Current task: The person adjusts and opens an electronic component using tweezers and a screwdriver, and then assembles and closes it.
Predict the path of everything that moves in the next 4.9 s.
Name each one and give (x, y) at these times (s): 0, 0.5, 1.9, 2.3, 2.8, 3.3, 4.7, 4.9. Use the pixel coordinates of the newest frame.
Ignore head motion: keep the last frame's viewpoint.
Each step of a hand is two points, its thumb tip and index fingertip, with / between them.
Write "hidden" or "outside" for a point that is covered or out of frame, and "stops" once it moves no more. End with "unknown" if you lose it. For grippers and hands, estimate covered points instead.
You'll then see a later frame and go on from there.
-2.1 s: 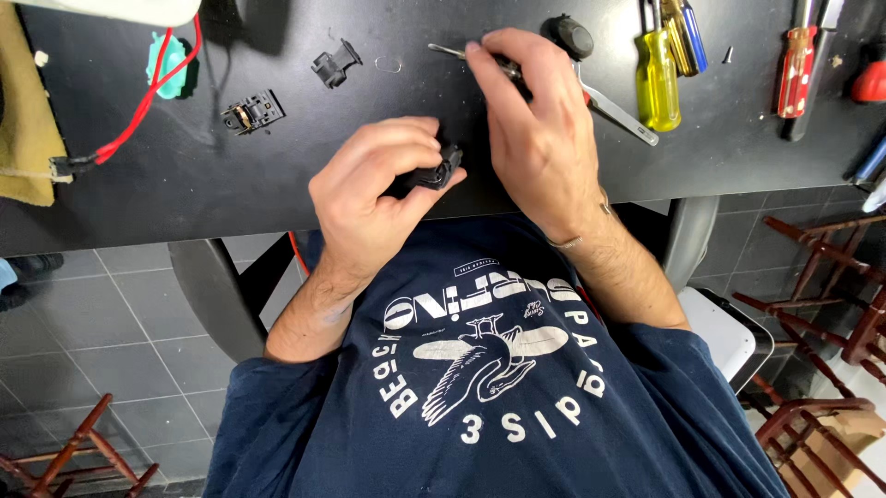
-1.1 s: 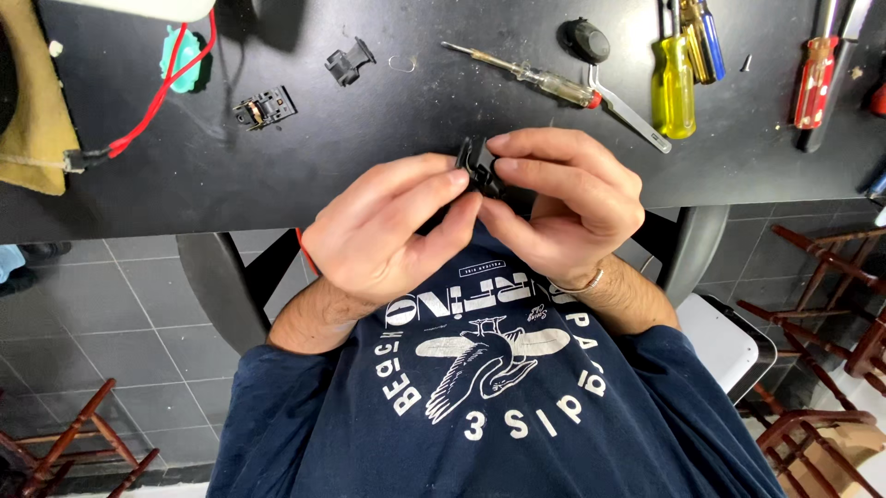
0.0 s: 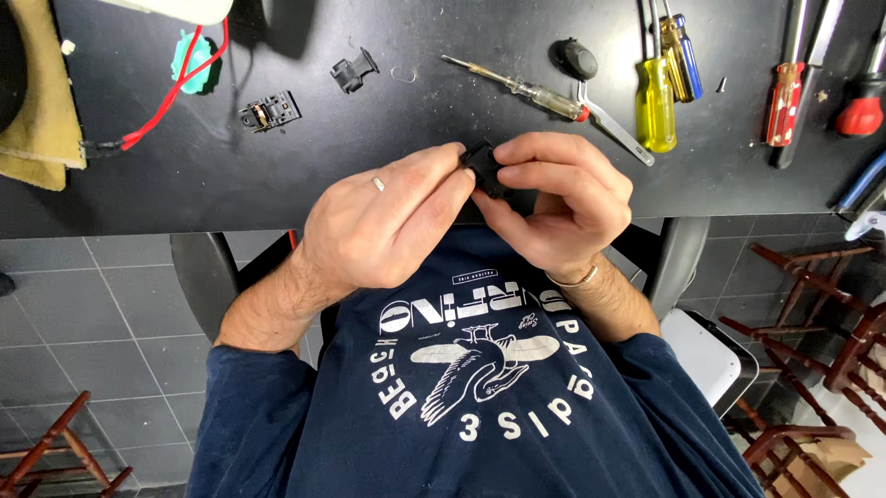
small black plastic switch component: (486, 169) (493, 184) (508, 178) (520, 192) (541, 184) (567, 200) (589, 162) (607, 160)
left hand: (448, 184)/(463, 171) (468, 181)/(469, 170) (466, 201)/(488, 187) (475, 232)/(495, 207) (503, 236)/(518, 195) (537, 238)/(525, 220) (567, 171)/(571, 163) (590, 164)/(596, 151)
right hand: (473, 181)/(504, 178) (479, 190)/(526, 186) (498, 195)/(522, 165) (511, 210)/(536, 178) (529, 194)/(565, 178) (550, 203)/(590, 198) (562, 153)/(608, 141) (572, 150)/(633, 136)

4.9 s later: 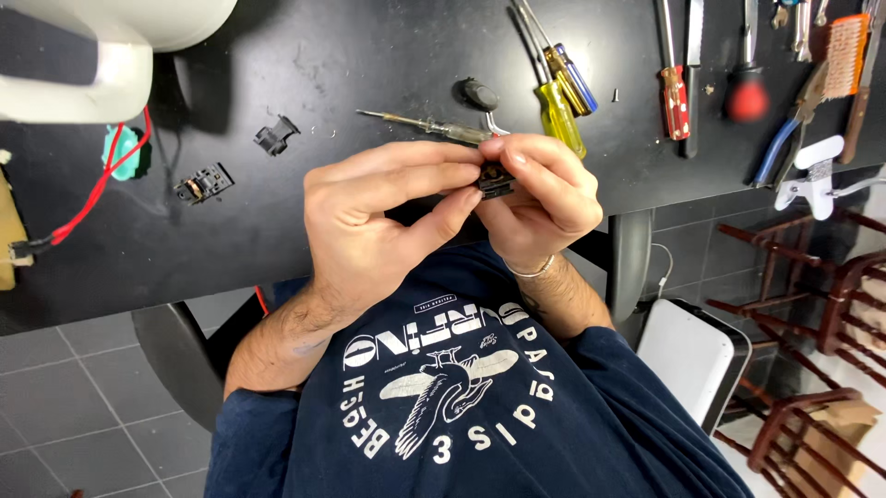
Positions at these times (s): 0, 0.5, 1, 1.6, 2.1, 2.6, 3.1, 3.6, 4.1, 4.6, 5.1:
small black plastic switch component: (494, 178) (513, 172) (518, 163) (494, 156) (428, 174) (423, 187) stops
curved metal tweezers: (494, 126) (494, 126) (494, 126) (494, 126) (494, 126) (527, 141) (527, 185) (481, 202) (472, 208) stops
left hand: (477, 184)/(476, 173) (497, 177)/(499, 168) (499, 169)/(500, 165) (475, 152)/(481, 152) (409, 177)/(421, 179) (408, 190)/(420, 183) (410, 185)/(419, 176) (407, 186)/(419, 182) stops
right hand: (472, 174)/(511, 155) (499, 160)/(531, 152) (511, 154)/(537, 136) (481, 150)/(501, 134) (581, 103)/(585, 103) (540, 158)/(544, 148) (504, 197)/(504, 176) (473, 202)/(459, 197) (455, 207)/(445, 199) (453, 204)/(444, 198) (446, 203)/(440, 201)

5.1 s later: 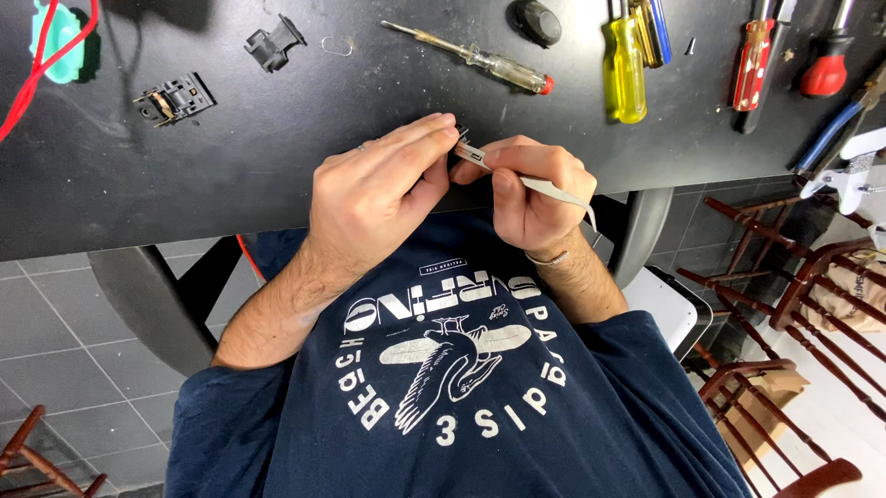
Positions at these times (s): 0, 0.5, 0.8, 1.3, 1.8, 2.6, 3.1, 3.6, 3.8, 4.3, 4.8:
small black plastic switch component: (458, 141) (453, 139) (454, 140) (455, 136) (456, 140) (507, 139) (554, 137) stops
curved metal tweezers: (529, 180) (594, 104) (596, 189) (559, 157) (549, 142) (591, 156) (619, 165) stops
left hand: (436, 140)/(456, 134) (426, 137)/(447, 133) (428, 135)/(448, 132) (425, 134)/(452, 130) (423, 134)/(452, 130) (490, 137)/(512, 125) (536, 138)/(555, 126) (533, 143)/(552, 132) stops
right hand: (492, 165)/(480, 160) (579, 122)/(557, 132) (601, 155)/(541, 175) (537, 134)/(497, 145) (522, 113)/(489, 123) (568, 132)/(539, 124) (605, 143)/(567, 134) stops

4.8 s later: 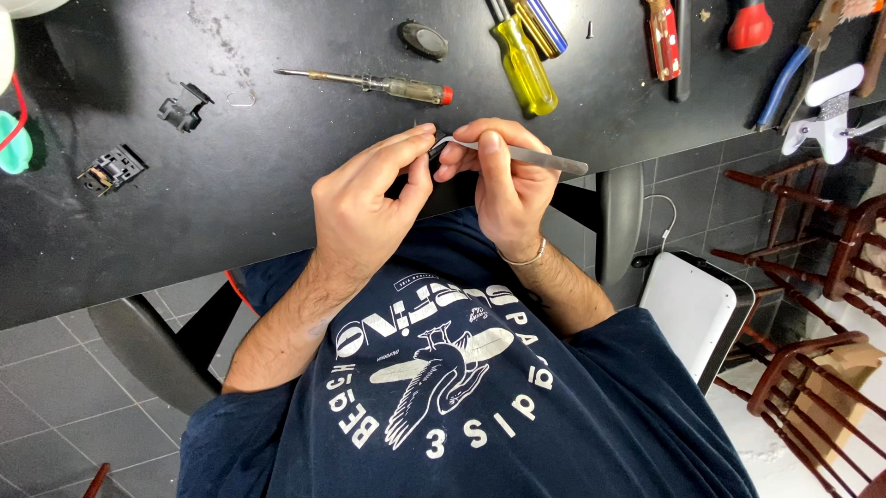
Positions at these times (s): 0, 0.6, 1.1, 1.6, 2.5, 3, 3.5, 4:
curved metal tweezers: (512, 152) (514, 149) (514, 149) (514, 148) (608, 34) outside (628, 27) (628, 27)
right hand: (493, 135)/(461, 136) (493, 131)/(462, 135) (493, 130)/(462, 134) (498, 130)/(466, 131) (611, 45)/(631, 57) (565, 8)/(576, 5) (670, 23)/(667, 36) (793, 65)/(833, 48)

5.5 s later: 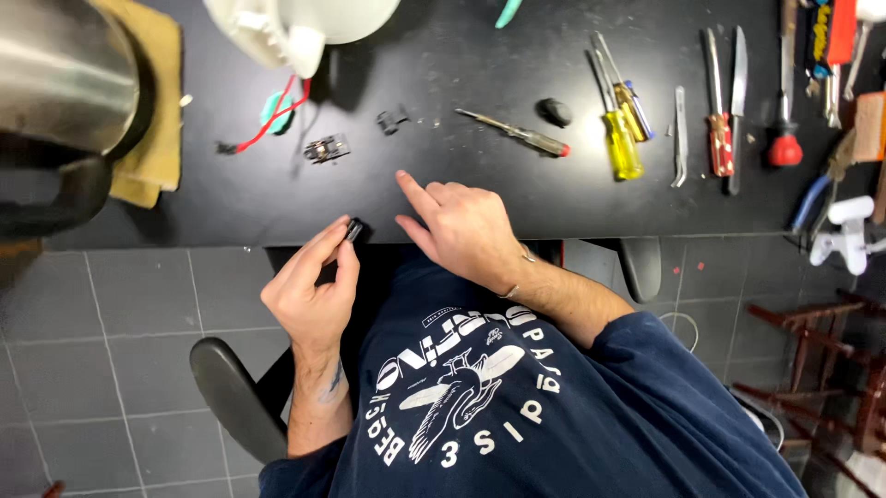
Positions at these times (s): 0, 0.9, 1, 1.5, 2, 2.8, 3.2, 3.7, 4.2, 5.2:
small black plastic switch component: (354, 230) (495, 187) (501, 187) (506, 176) stops
clear tester screwdriver with red cap: (521, 134) (587, 167) (611, 173) (591, 190) (577, 199) (581, 192) stops
left hand: (342, 236)/(345, 228) (482, 192)/(495, 179) (488, 190)/(500, 180) (493, 181)/(504, 172) stops
right hand: (402, 214)/(402, 176) (568, 175)/(585, 160) (589, 174)/(601, 165) (563, 188)/(552, 191) (552, 188)/(535, 192) (557, 186)/(537, 191) stops

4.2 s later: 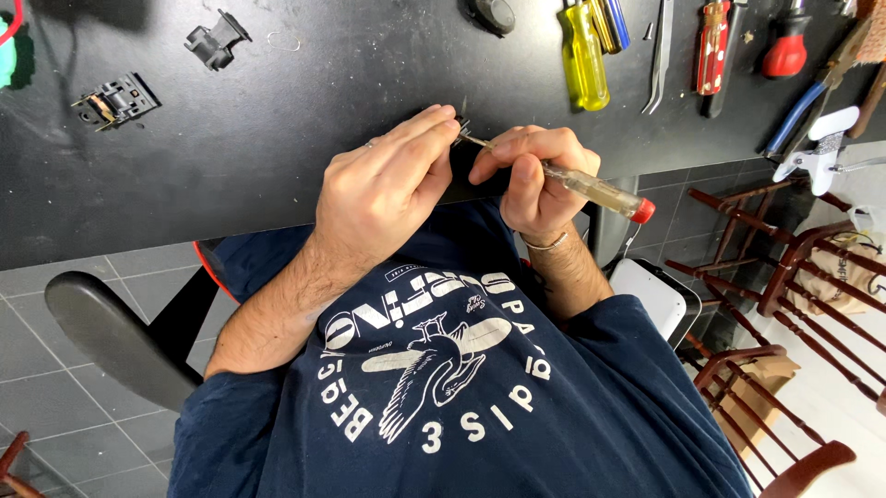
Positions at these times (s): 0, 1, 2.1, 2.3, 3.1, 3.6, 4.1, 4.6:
clear tester screwdriver with red cap: (556, 172) (557, 167) (547, 173) (547, 175) (512, 156) (510, 157) (504, 156) (513, 138)
left hand: (439, 134)/(459, 127) (441, 134)/(455, 126) (444, 134)/(458, 126) (448, 134)/(460, 125) (428, 133)/(447, 123) (435, 137)/(446, 128) (435, 133)/(445, 127) (429, 124)/(434, 130)
right hand: (529, 151)/(498, 149) (527, 156)/(497, 145) (511, 158)/(485, 149) (516, 160)/(487, 152) (447, 142)/(483, 138) (448, 141)/(482, 139) (444, 138)/(477, 141) (446, 132)/(487, 114)

